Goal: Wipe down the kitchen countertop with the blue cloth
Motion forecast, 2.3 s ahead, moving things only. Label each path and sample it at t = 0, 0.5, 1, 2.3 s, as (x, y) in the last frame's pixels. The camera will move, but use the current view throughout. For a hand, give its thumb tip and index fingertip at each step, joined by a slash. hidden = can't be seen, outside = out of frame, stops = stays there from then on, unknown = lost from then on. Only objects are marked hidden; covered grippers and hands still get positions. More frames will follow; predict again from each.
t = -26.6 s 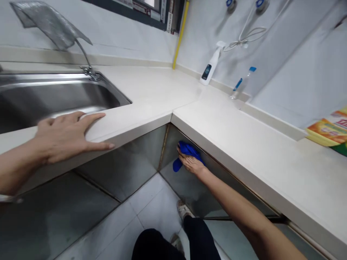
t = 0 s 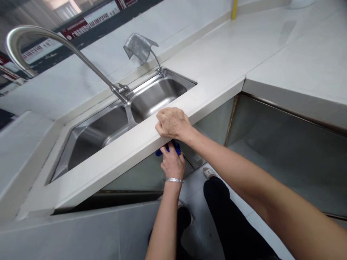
blue cloth: (169, 149) (148, 169) (116, 196) (165, 207)
left hand: (179, 152)/(170, 140) (150, 175)/(145, 160) (114, 198)/(100, 193) (155, 202)/(163, 188)
right hand: (161, 122)/(161, 123) (161, 121)/(162, 123) (161, 123)/(162, 123) (172, 201)/(166, 199)

